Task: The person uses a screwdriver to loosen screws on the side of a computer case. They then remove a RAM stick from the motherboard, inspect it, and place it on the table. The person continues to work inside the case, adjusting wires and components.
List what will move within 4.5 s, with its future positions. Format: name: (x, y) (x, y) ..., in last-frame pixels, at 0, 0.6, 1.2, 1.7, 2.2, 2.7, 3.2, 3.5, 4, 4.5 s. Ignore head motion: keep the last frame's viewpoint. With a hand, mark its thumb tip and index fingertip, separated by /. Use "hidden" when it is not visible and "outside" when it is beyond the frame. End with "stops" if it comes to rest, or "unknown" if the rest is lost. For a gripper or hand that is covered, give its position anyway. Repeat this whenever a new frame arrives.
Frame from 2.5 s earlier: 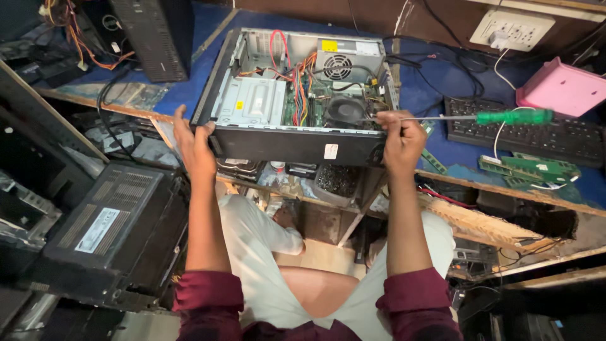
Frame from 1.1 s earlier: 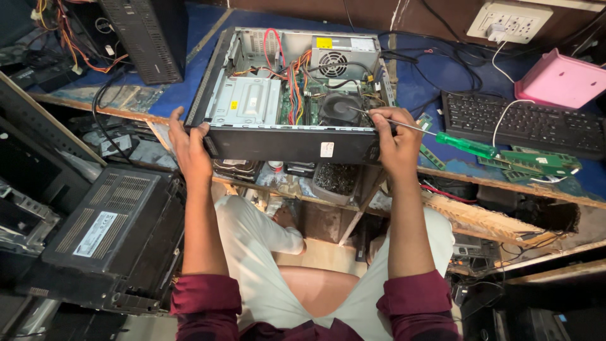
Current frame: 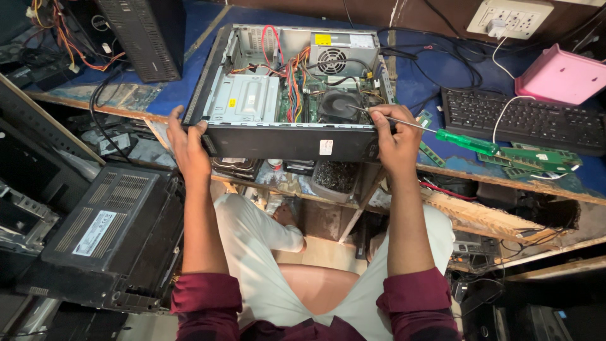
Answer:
green-handled screwdriver: (427, 130) (426, 129) (426, 129) (426, 130) (424, 134) (421, 144) (428, 140) stops
left hand: (200, 124)/(179, 106) (200, 124)/(179, 106) (201, 125)/(179, 107) (200, 125)/(178, 106) (200, 125)/(183, 106) (204, 127)/(214, 118) stops
right hand: (375, 111)/(374, 110) (374, 112)/(373, 110) (374, 112)/(373, 110) (375, 112)/(374, 110) (380, 111)/(378, 108) (393, 114)/(387, 100) (393, 115)/(376, 110) (391, 115)/(374, 112) (387, 115)/(375, 113) (387, 113)/(376, 112)

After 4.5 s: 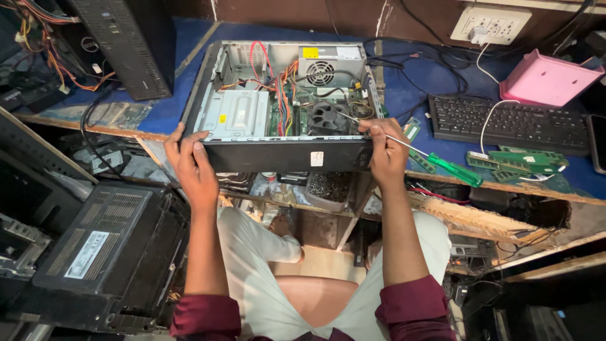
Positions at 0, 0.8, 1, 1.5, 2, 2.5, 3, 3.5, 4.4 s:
green-handled screwdriver: (414, 149) (416, 154) (413, 154) (412, 157) (415, 156) (414, 157) (411, 168) (469, 149) (498, 150)
left hand: (197, 144)/(205, 136) (203, 145)/(203, 140) (202, 153)/(206, 152) (210, 150)/(209, 142) stops
right hand: (375, 124)/(364, 123) (377, 129)/(364, 127) (383, 133)/(370, 128) (378, 132)/(367, 131) (378, 130)/(369, 129) (377, 131)/(367, 131) (391, 134)/(391, 124) (422, 140)/(408, 143) (439, 146)/(428, 152)

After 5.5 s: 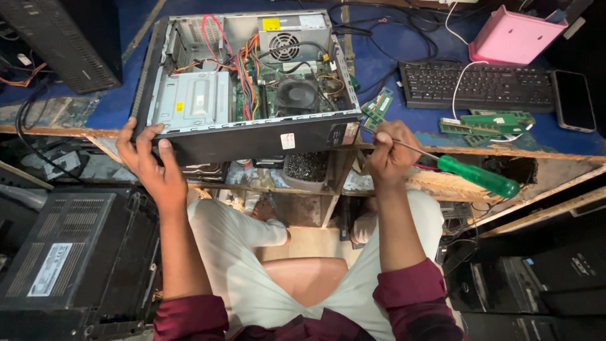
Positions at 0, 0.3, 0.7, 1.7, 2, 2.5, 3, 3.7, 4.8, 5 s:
green-handled screwdriver: (437, 159) (436, 158) (453, 182) (465, 144) (477, 100) (456, 144) (444, 136) (436, 123) (421, 129) (398, 143)
left hand: (165, 141)/(161, 129) (165, 141)/(160, 129) (167, 140)/(161, 128) (260, 128)/(252, 115) stops
right hand: (386, 128)/(379, 136) (384, 129)/(377, 139) (389, 141)/(381, 142) (385, 123)/(376, 131) (396, 113)/(386, 123) (376, 120)/(370, 130) (372, 119)/(368, 130) (386, 110)/(376, 112) (368, 110)/(363, 102) (350, 116)/(348, 107)

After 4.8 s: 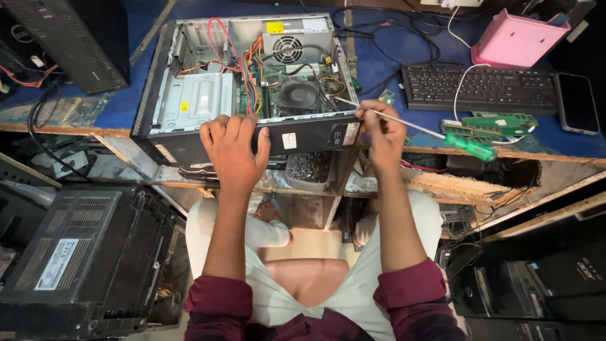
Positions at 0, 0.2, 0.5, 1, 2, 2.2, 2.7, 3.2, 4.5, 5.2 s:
green-handled screwdriver: (421, 129) (398, 143) (381, 146) (368, 146) (364, 143) (363, 144) (363, 143) (365, 141) (366, 140) (363, 135)
right hand: (369, 111)/(364, 103) (351, 116)/(349, 108) (333, 117)/(330, 108) (323, 116)/(321, 108) (319, 116)/(318, 107) (320, 116)/(318, 106) (320, 116)/(318, 107) (320, 115)/(318, 106) stops

